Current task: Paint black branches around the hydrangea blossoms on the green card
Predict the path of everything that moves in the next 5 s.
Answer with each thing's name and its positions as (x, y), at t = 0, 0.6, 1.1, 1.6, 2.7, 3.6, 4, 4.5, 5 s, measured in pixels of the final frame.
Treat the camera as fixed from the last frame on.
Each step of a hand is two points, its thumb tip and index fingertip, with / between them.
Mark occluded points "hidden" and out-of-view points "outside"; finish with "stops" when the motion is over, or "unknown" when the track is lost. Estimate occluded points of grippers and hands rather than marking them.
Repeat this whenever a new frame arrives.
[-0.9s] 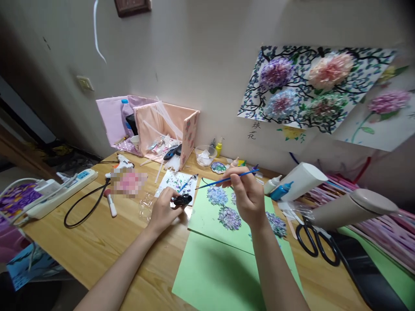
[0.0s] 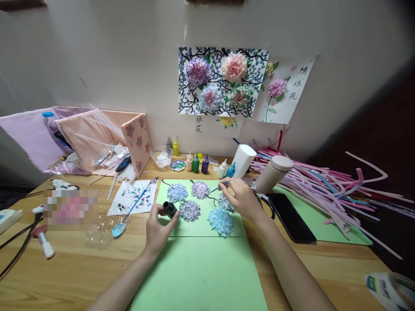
thin blue paintbrush: (220, 187) (199, 177) (170, 175) (168, 175) (170, 176) (170, 178) (170, 178) stops
right hand: (222, 186)/(220, 188) (202, 176)/(198, 178) (169, 174)/(167, 175) (168, 175)/(167, 177) (169, 176)/(167, 179) (170, 177)/(168, 180) stops

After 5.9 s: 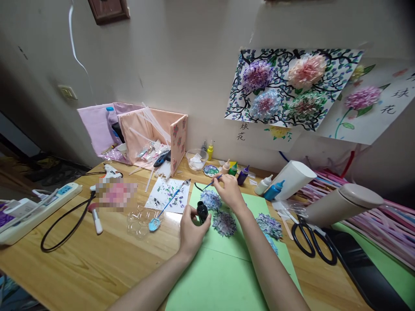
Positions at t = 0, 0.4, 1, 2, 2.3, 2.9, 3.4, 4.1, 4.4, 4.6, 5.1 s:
thin blue paintbrush: (215, 180) (219, 175) (223, 192) (216, 192) (216, 192) (231, 176) (209, 177) (208, 181) stops
right hand: (214, 179)/(212, 183) (220, 174)/(215, 179) (222, 188)/(223, 201) (216, 189)/(218, 199) (216, 189)/(216, 199) (238, 169)/(230, 175) (211, 178)/(206, 179) (209, 179)/(206, 183) stops

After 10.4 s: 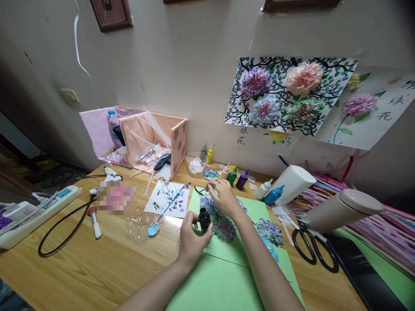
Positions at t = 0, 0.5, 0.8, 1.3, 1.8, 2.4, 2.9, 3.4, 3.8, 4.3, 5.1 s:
small black ink bottle: (205, 220) (205, 220) (204, 220) (203, 221) (204, 219) (197, 214) (196, 212) (195, 211) (194, 210) (197, 212) (191, 208)
thin blue paintbrush: (210, 187) (210, 187) (211, 186) (209, 185) (207, 186) (224, 179) (217, 192) (224, 182) (211, 181) (209, 186) (214, 181)
left hand: (209, 223)/(201, 225) (209, 223)/(201, 225) (208, 223)/(201, 225) (208, 222)/(201, 225) (209, 222)/(201, 225) (203, 216)/(195, 217) (200, 214)/(194, 213) (199, 213)/(192, 214) (200, 213)/(192, 215) (202, 215)/(195, 217) (196, 209)/(189, 212)
right hand: (208, 186)/(206, 189) (208, 186)/(205, 189) (210, 185)/(207, 189) (207, 186)/(204, 188) (207, 186)/(203, 188) (228, 175)/(219, 180) (219, 187)/(218, 197) (226, 179)/(219, 183) (211, 180)/(208, 183) (209, 183)/(206, 187) (216, 178)/(212, 184)

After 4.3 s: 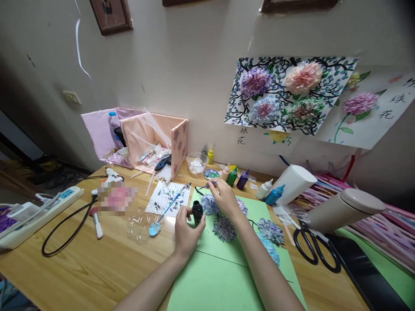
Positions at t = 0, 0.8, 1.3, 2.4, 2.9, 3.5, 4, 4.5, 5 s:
small black ink bottle: (197, 213) (191, 208) (191, 207) (199, 211) (204, 214) (205, 216) (206, 216) (210, 225) (222, 243)
thin blue paintbrush: (209, 186) (214, 182) (238, 175) (262, 204) (274, 209) (279, 207) (317, 217) (278, 210) (276, 210)
left hand: (203, 215)/(196, 217) (197, 209)/(190, 212) (196, 209)/(189, 212) (205, 215)/(197, 215) (209, 218)/(201, 218) (208, 219)/(202, 218) (212, 221)/(203, 219) (213, 230)/(208, 226) (222, 247)/(219, 243)
right hand: (209, 183)/(206, 187) (216, 178)/(212, 185) (240, 176)/(235, 178) (266, 202)/(260, 208) (277, 204)/(273, 212) (286, 198)/(282, 204) (334, 213)/(310, 220) (289, 201)/(280, 209) (284, 201)/(278, 208)

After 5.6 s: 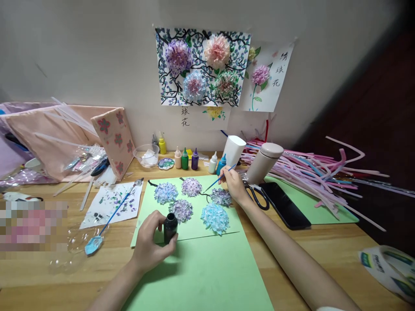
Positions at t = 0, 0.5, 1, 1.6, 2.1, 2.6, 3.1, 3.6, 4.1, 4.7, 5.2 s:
small black ink bottle: (171, 229) (171, 226) (170, 224) (171, 227) (169, 217) stops
thin blue paintbrush: (219, 179) (218, 177) (221, 174) (223, 173) (236, 179) (205, 209) (205, 213) (202, 209) (228, 169) (217, 178) (218, 178)
left hand: (171, 230)/(167, 228) (172, 229)/(167, 227) (172, 229)/(166, 228) (172, 230)/(169, 227) (169, 221)/(167, 211) (166, 219)/(164, 211) (171, 222)/(165, 216) stops
right hand: (224, 167)/(221, 174) (222, 168)/(219, 175) (224, 166)/(221, 174) (226, 165)/(224, 172) (242, 171)/(228, 186) (206, 208)/(200, 222) (203, 212)/(194, 224) (204, 208)/(194, 221) (234, 155)/(229, 170) (217, 167)/(216, 179) (218, 167)/(216, 178)

